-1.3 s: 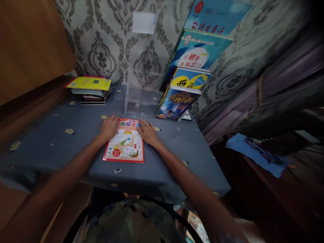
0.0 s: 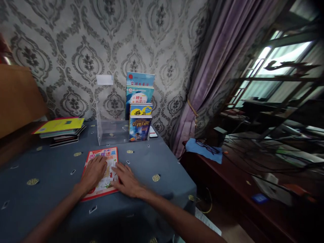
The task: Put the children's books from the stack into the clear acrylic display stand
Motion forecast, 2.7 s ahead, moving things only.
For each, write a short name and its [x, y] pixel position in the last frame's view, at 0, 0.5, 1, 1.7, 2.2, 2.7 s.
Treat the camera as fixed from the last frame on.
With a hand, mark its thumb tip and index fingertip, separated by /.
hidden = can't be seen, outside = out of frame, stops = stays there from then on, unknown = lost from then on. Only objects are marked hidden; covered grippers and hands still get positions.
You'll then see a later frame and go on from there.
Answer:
left hand: [106, 163]/[109, 160] [129, 121]/[127, 115] [136, 115]/[134, 110] [94, 156]/[93, 150] [94, 153]/[91, 151] [89, 149]/[87, 148]
right hand: [110, 184]/[111, 168] [153, 116]/[154, 115] [149, 109]/[146, 111] [102, 163]/[103, 153] [103, 161]/[103, 152] [108, 150]/[111, 144]

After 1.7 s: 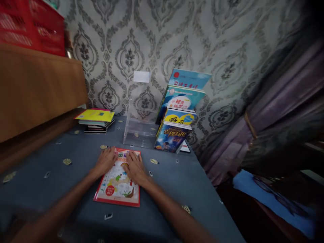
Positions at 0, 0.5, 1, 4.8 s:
red-bordered picture puzzle book: [120, 175] [120, 174] [121, 167] [150, 86]
left hand: [116, 153]/[116, 147] [117, 151]/[115, 147] [114, 147]/[112, 144] unknown
right hand: [123, 165]/[125, 154] [124, 163]/[125, 153] [131, 153]/[135, 147] [168, 70]/[164, 71]

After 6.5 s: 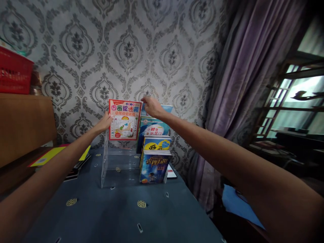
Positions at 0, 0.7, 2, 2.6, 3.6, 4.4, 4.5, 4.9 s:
right hand: [147, 105]/[140, 101] [148, 106]/[143, 106] [146, 105]/[140, 103] [145, 106]/[140, 102] [147, 106]/[140, 100] [146, 107]/[139, 102] [143, 113]/[135, 108] [127, 177]/[115, 176]

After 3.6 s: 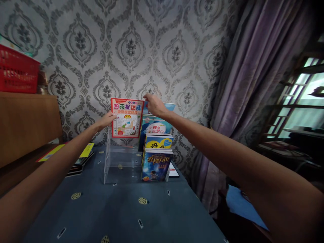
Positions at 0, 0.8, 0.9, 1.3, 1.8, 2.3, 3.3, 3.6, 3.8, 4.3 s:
yellow arithmetic workbook: [63, 151] [63, 151] [63, 151] [67, 152] [66, 156] [56, 211] [72, 240] [75, 238] [76, 238] [72, 242]
left hand: [118, 118]/[120, 114] [119, 116]/[117, 112] [114, 114]/[112, 111] [91, 154]/[87, 147] [77, 164]/[79, 163] outside/[70, 226] [58, 219]/[66, 205] [58, 218]/[65, 205] [58, 218]/[65, 208] outside
right hand: [149, 104]/[142, 98] [148, 105]/[140, 100] [145, 110]/[137, 106] [128, 174]/[117, 172] [122, 216]/[115, 218] [119, 218]/[113, 220] [68, 237]/[69, 224] [103, 213]/[106, 199] [108, 213]/[109, 198] [107, 213]/[109, 198]

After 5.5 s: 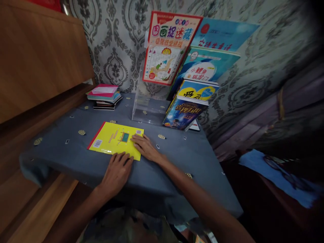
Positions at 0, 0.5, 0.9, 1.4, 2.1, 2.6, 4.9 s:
yellow arithmetic workbook: [117, 140] [123, 151] [130, 163] [128, 129] [127, 146] [127, 147] [128, 141]
left hand: [128, 164]/[134, 158] [124, 184]/[129, 166] [115, 178]/[122, 173] [99, 104]/[106, 106] [114, 131]/[117, 127] [114, 133]/[117, 127] [121, 139]/[119, 131]
right hand: [134, 145]/[128, 140] [140, 156]/[138, 148] [152, 185]/[147, 172] [145, 136]/[144, 138] [135, 140]/[132, 137] [133, 130]/[135, 124] [140, 150]/[142, 138]

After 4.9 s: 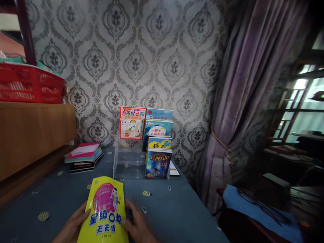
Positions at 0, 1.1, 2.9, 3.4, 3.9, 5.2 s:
yellow arithmetic workbook: [105, 211] [109, 183] [129, 111] [128, 112] [130, 112] [133, 114]
right hand: [120, 222]/[123, 202] [124, 183]/[124, 183] unknown

